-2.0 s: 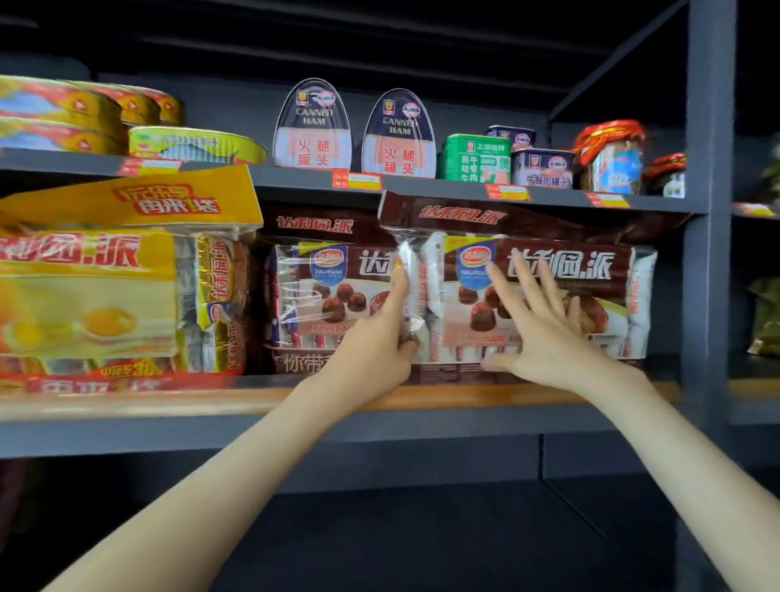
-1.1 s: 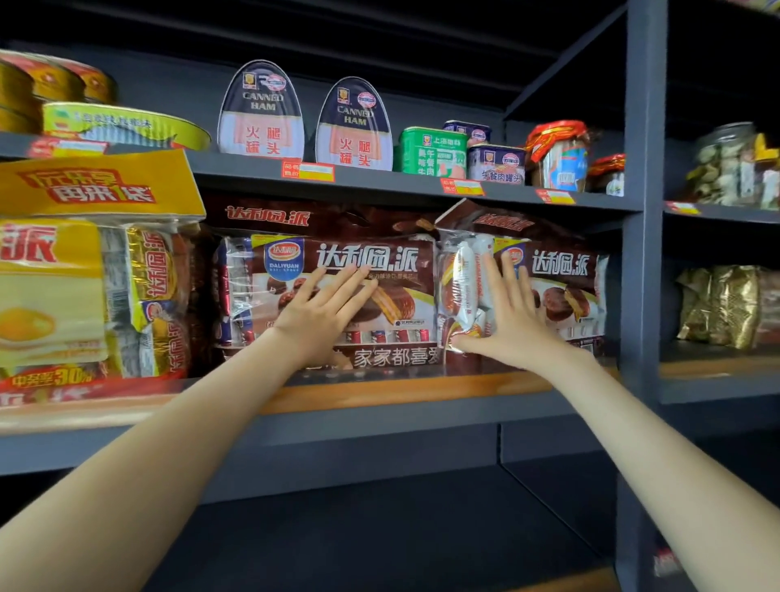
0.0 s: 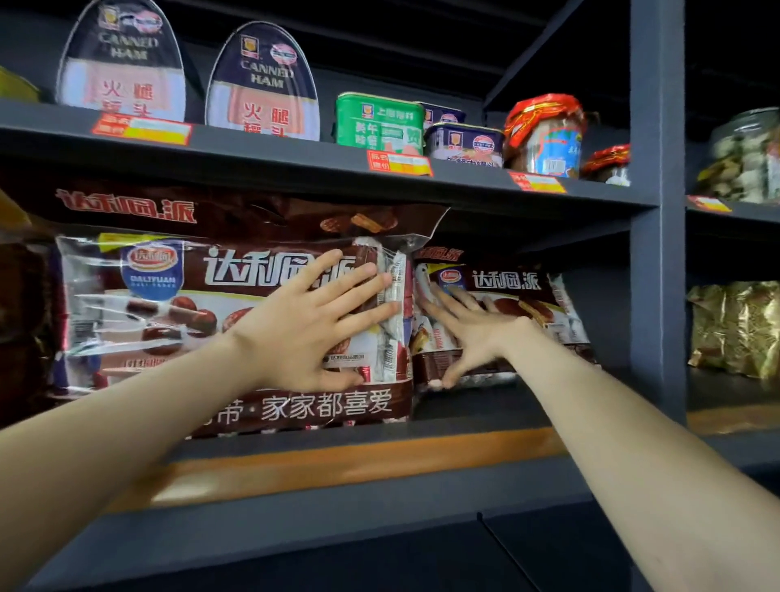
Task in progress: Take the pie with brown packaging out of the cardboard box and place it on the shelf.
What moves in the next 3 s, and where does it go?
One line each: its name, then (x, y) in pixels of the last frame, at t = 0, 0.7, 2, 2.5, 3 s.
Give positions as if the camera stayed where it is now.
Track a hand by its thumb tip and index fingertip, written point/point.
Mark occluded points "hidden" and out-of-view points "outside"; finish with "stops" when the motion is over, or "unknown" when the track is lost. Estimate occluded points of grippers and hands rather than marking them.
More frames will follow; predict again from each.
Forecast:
right hand: (445, 387)/(421, 298) (465, 372)/(440, 286) outside unknown

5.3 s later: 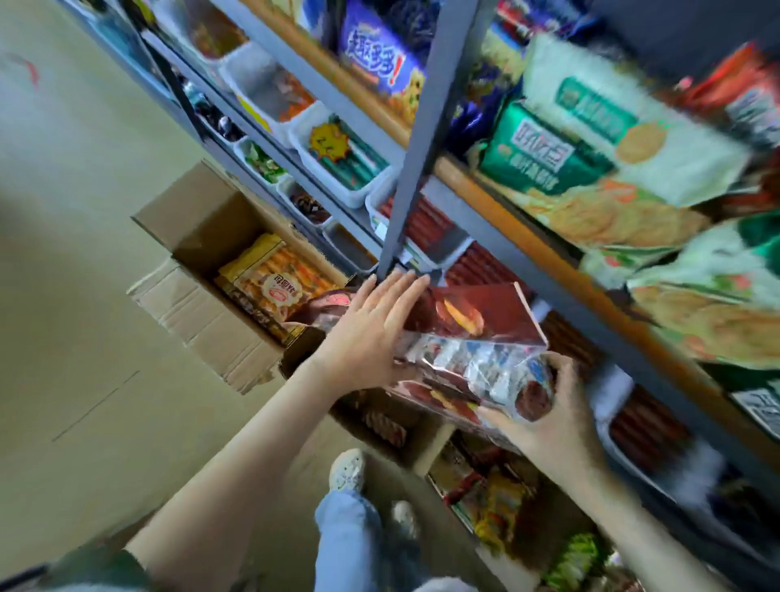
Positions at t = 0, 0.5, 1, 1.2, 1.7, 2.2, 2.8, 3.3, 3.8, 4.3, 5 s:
brown chocolate pie bag: (433, 345) (552, 388) hidden hidden hidden hidden hidden hidden hidden hidden hidden
left hand: (423, 371)/(418, 269) outside unknown
right hand: (479, 410)/(523, 354) outside unknown

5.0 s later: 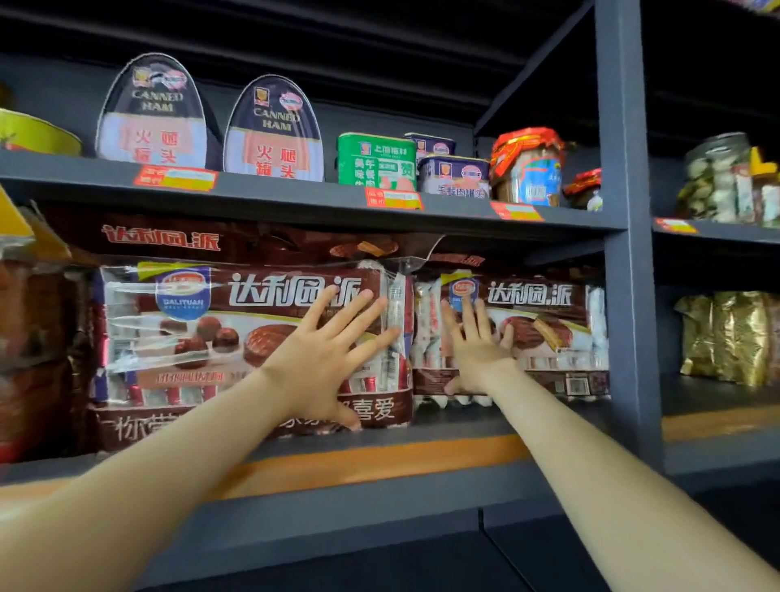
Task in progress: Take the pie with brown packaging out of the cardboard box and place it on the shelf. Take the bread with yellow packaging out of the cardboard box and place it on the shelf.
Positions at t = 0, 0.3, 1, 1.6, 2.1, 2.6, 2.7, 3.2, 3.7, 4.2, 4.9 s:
left hand: (372, 415)/(399, 316) (379, 399)/(394, 304) unknown
right hand: (444, 389)/(448, 303) (448, 370)/(443, 304) unknown

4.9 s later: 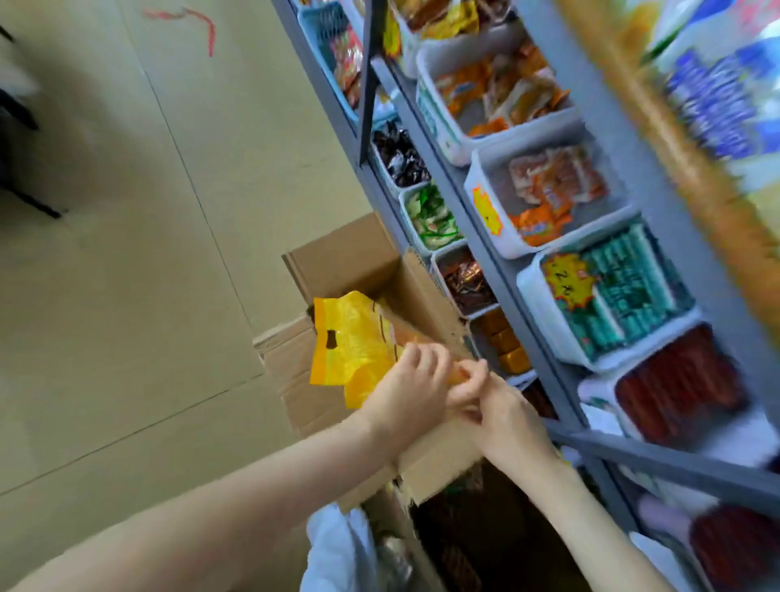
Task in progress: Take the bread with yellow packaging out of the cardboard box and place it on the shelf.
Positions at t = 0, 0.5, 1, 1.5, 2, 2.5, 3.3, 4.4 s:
yellow soft bread bag: (408, 364) outside hidden hidden hidden hidden hidden hidden
right hand: (455, 407)/(459, 358) outside unknown

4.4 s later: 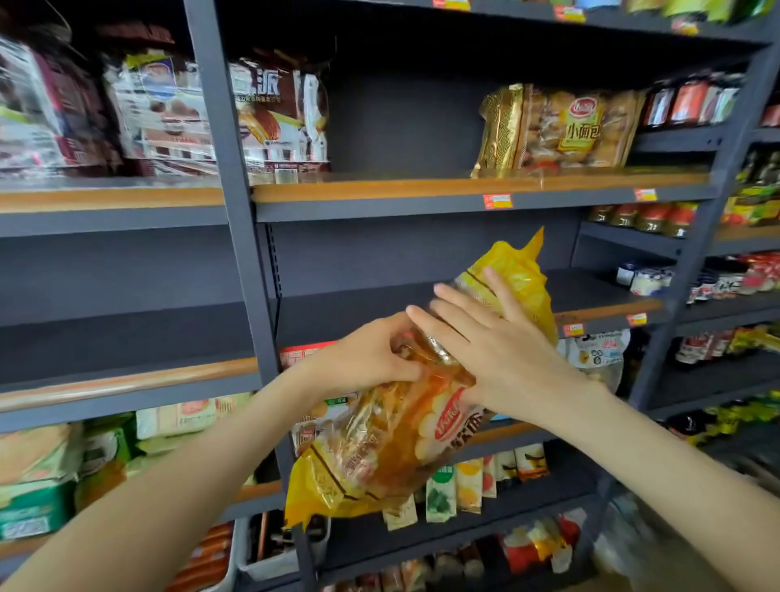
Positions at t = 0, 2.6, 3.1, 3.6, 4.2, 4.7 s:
yellow soft bread bag: (427, 391) hidden hidden (423, 127) (409, 180) hidden

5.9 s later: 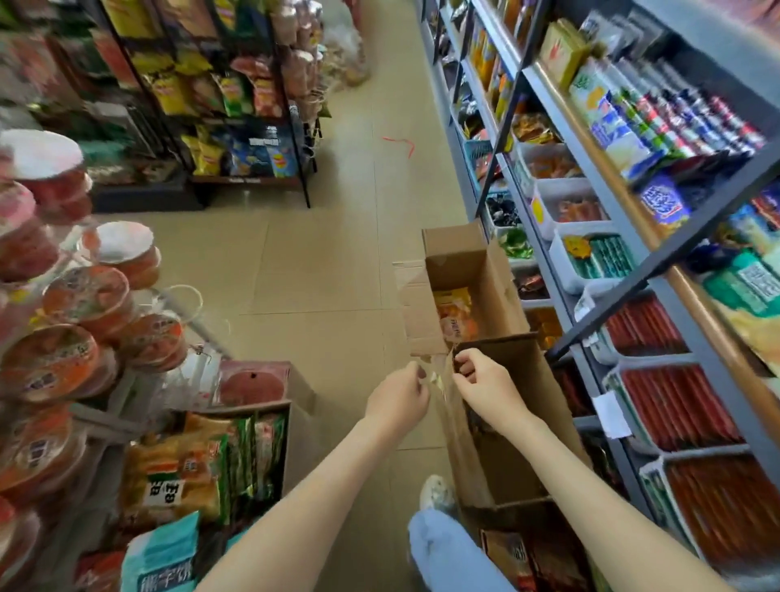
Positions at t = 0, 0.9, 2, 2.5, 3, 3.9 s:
yellow soft bread bag: (455, 317) (455, 317) (448, 323) (451, 307) (476, 252) outside
left hand: (423, 376)/(422, 371) (436, 292)/(434, 285) (442, 294)/(437, 296) (438, 297)/(431, 299) (459, 244)/(476, 236) (753, 264)/(760, 262)
right hand: (455, 373)/(453, 356) (475, 298)/(485, 287) (458, 326)/(473, 327) (454, 314)/(470, 305) (481, 273)/(485, 251) (746, 351)/outside

